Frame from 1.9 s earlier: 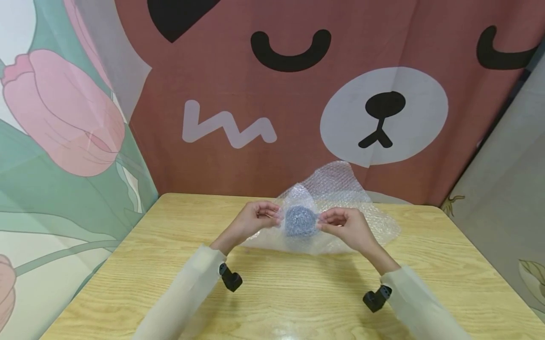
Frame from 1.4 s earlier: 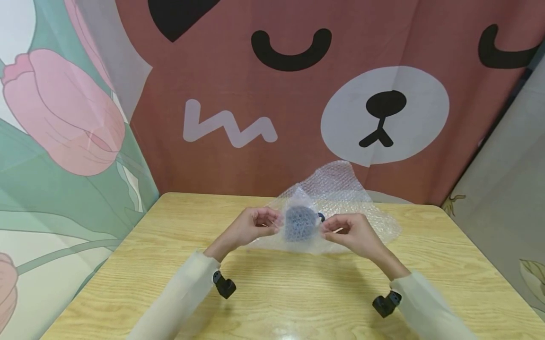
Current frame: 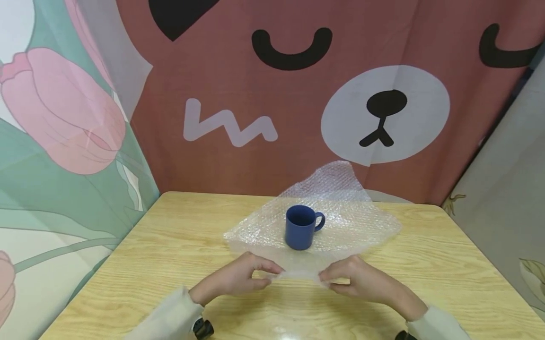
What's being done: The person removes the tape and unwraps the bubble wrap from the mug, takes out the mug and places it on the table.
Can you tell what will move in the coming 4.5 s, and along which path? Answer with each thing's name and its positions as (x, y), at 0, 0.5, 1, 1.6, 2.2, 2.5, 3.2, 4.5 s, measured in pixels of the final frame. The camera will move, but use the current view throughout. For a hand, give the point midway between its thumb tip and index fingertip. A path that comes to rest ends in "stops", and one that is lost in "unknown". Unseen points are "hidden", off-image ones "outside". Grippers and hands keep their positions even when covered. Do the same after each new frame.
left hand: (279, 279) (279, 293) (277, 300) (282, 270) (278, 255) (277, 262) (279, 273) (277, 282)
right hand: (326, 286) (326, 299) (327, 304) (319, 270) (330, 205) (331, 198) (326, 204) (319, 216)

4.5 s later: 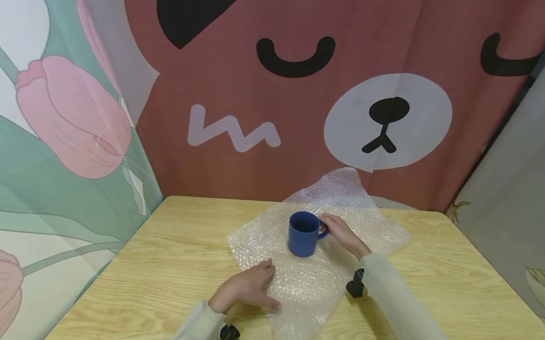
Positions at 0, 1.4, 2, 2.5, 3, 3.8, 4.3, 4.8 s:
blue mug: (303, 234) (305, 234) (317, 228) (334, 225) (359, 216) (399, 212) (417, 211) (417, 212)
left hand: (280, 288) (278, 289) (275, 288) (272, 285) (280, 280) (267, 285) stops
right hand: (322, 222) (327, 225) (339, 218) (358, 217) (387, 211) (431, 209) (447, 207) (440, 207)

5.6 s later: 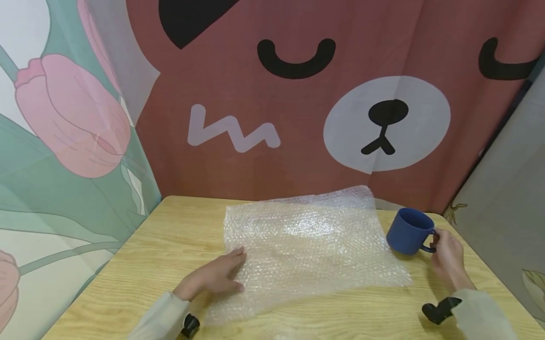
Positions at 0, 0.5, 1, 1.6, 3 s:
blue mug: (410, 232) (406, 227) (400, 225) (400, 225) hidden
right hand: (439, 232) (432, 225) (425, 222) (423, 222) unknown

